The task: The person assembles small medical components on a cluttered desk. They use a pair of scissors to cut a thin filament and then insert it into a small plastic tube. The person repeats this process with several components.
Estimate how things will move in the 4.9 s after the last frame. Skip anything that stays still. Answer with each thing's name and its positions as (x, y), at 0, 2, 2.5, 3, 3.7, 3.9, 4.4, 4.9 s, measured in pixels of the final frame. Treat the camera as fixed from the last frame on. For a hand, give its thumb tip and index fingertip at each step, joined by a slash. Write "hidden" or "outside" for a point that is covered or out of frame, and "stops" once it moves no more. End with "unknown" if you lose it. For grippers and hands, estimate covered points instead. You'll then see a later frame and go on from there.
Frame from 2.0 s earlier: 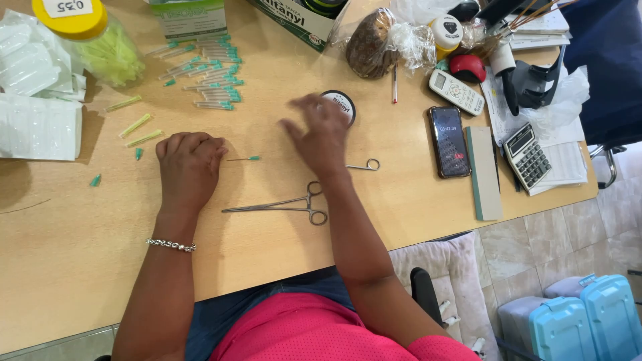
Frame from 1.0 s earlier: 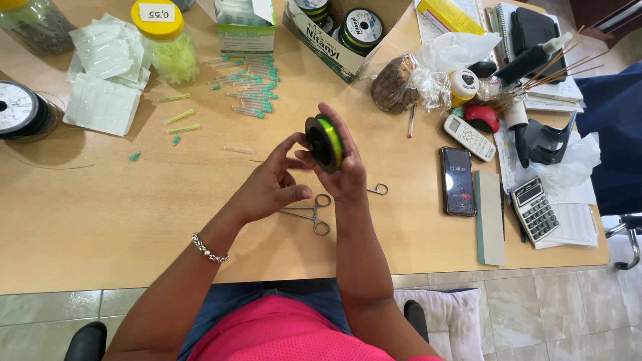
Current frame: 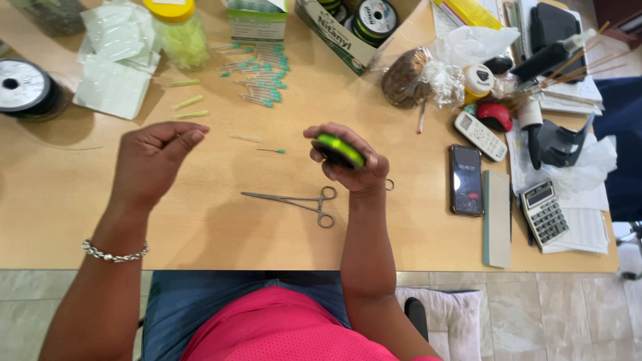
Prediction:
small Nitanyl spool of green line: (338, 151) (326, 219) (343, 190) (361, 171) (365, 161) (359, 127) (351, 131) (351, 130)
small steel scissors: (388, 185) (388, 185) (388, 185) (388, 185) (388, 185) (388, 185) (388, 185) (368, 186)
right hand: (370, 162)/(320, 128) (313, 200)/(305, 201) (336, 169)/(332, 165) (357, 152)/(355, 147) (357, 144)/(357, 137) (345, 113)/(351, 101) (350, 115)/(360, 102) (381, 205)/(382, 188)

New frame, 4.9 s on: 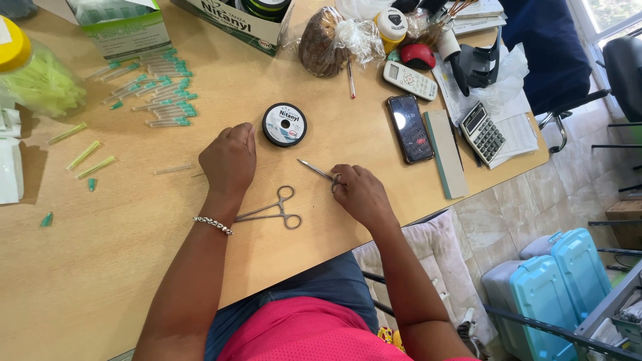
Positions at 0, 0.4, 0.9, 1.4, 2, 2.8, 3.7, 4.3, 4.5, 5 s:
small steel scissors: (321, 173) (320, 166) (261, 138) (330, 150) (330, 157) stops
needle with green hub: (213, 174) (213, 174) (213, 174) (213, 174) (213, 174) (213, 174) (174, 160) (142, 149) stops
thin green filament piece: hidden hidden hidden (250, 127) (238, 189) (237, 221) hidden hidden (191, 161) (189, 172)
left hand: (251, 128)/(248, 129) (244, 128)/(242, 129) (245, 126)/(243, 127) (246, 126)/(249, 125) (240, 190)/(242, 195) (233, 219)/(235, 221) (177, 147)/(180, 143) (145, 150)/(139, 149) (150, 151)/(142, 151) (151, 153)/(146, 144)
right hand: (340, 189)/(335, 172) (324, 187)/(330, 176) (262, 147)/(265, 160) (337, 173)/(342, 166) (238, 197)/(239, 191) (241, 221)/(242, 219) (445, 1)/(440, 11) (197, 159)/(197, 155) (198, 161)/(197, 157) (198, 168)/(195, 167)

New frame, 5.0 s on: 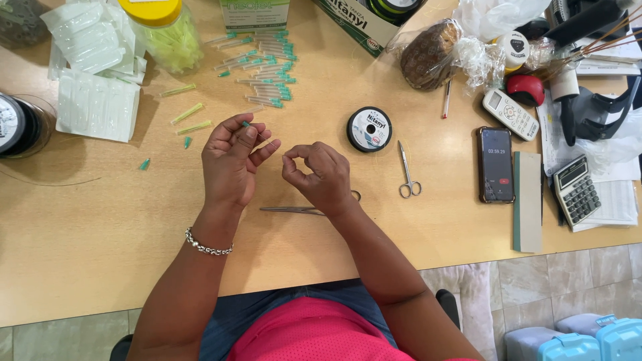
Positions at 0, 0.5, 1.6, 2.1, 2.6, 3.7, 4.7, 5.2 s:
needle with green hub: (247, 125) (248, 128) (252, 130) (254, 132) (234, 124) (265, 137) (291, 157) (298, 163)
thin green filament piece: (281, 155) (283, 155) (285, 152) (280, 147) (279, 153) hidden (299, 138) (330, 126)
left hand: (251, 128)/(248, 118) (254, 129)/(252, 122) (257, 132)/(256, 124) (260, 135)/(259, 126) (240, 127)/(235, 115) (267, 140)/(251, 114) (290, 161)/(289, 151) (297, 166)/(296, 157)
right hand: (288, 154)/(289, 153) (290, 155)/(292, 153) (289, 153)/(290, 151) (285, 152)/(287, 142) (286, 154)/(292, 148) (286, 159)/(302, 136) (305, 144)/(304, 135) (366, 108)/(363, 108)

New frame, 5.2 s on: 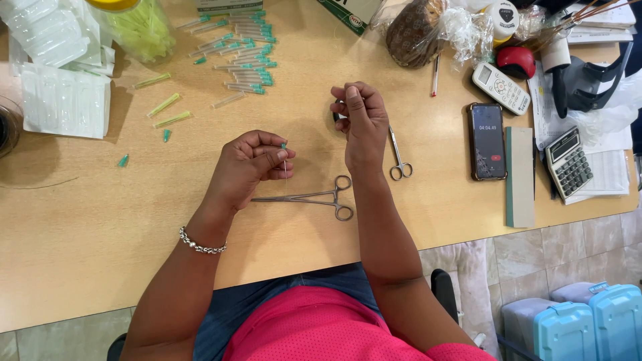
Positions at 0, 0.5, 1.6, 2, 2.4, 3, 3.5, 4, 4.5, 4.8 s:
long steel forceps: (305, 198) (305, 198) (305, 198) (305, 198) (305, 198) (305, 198) (305, 198) (314, 208) (311, 198) (263, 190)
needle with green hub: (284, 148) (284, 148) (283, 149) (284, 149) (284, 150) (285, 151) (242, 128) (234, 123) (228, 119) (207, 111)
thin green filament piece: (316, 108) (289, 129) (287, 133) (300, 119) (300, 120) (307, 121) hidden hidden hidden hidden
left hand: (285, 152)/(283, 144) (284, 152)/(283, 144) (284, 153)/(282, 144) (286, 154)/(284, 145) (287, 156)/(284, 146) (286, 156)/(285, 147) (244, 131)/(240, 123) (236, 126)/(231, 122) (219, 120)/(213, 118) (199, 115)/(190, 113)
right hand: (353, 88)/(349, 88) (295, 123)/(298, 121) (289, 130)/(290, 131) (293, 125)/(294, 127) (294, 125)/(295, 126) (294, 123)/(293, 124) (290, 190)/(288, 178) (355, 228)/(345, 198) (331, 233)/(341, 207) (267, 254)/(274, 218)

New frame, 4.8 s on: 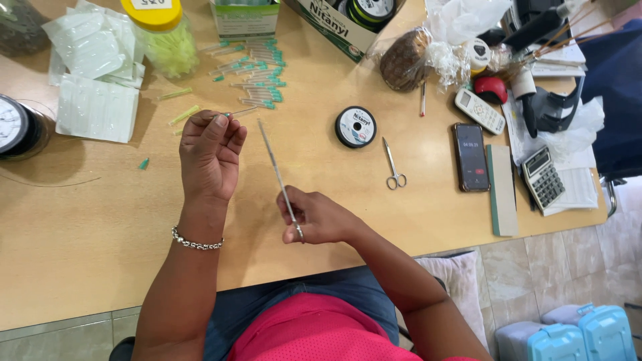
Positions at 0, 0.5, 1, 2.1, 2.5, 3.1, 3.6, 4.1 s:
long steel forceps: (281, 180) (263, 154) (266, 151) (269, 156) (268, 156) (269, 156) stops
needle with green hub: (230, 114) (234, 111) (238, 113) (244, 116) (241, 116) (243, 116) (244, 116) (242, 122)
left hand: (222, 117)/(214, 116) (230, 115)/(223, 116) (235, 115)/(234, 111) (241, 120)/(242, 117) (240, 118)/(240, 117) (241, 119)/(241, 118) (241, 118)/(243, 118) (240, 124)/(245, 126)
right hand: (280, 243)/(284, 214) (265, 210)/(270, 196) (266, 204)/(279, 194) (268, 208)/(281, 196) (268, 204)/(283, 196) (268, 205)/(283, 196) (267, 202)/(286, 196) (296, 204)/(292, 208)

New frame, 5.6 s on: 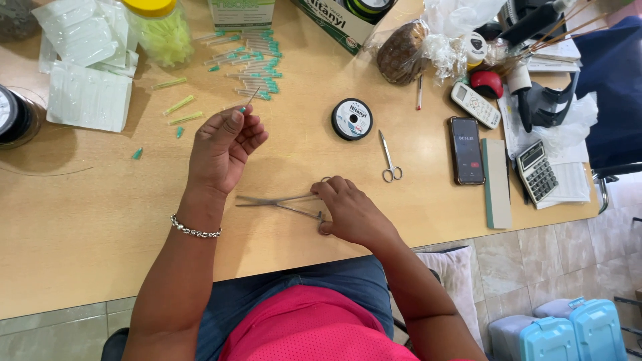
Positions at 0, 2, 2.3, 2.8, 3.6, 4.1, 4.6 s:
needle with green hub: (244, 108) hidden (142, 143) (166, 118) stops
left hand: (238, 113)/(248, 109) (2, 187)/outside (140, 147)/(134, 125) (291, 161)/(288, 161) (280, 161)/(283, 166) (283, 162)/(277, 168) (281, 126)/(277, 124)
right hand: (319, 234)/(316, 193) (397, 108)/(397, 103) (297, 141)/(299, 140) (289, 155)/(299, 155) (292, 159)/(304, 162) (302, 152)/(313, 157) (297, 140)/(296, 133)

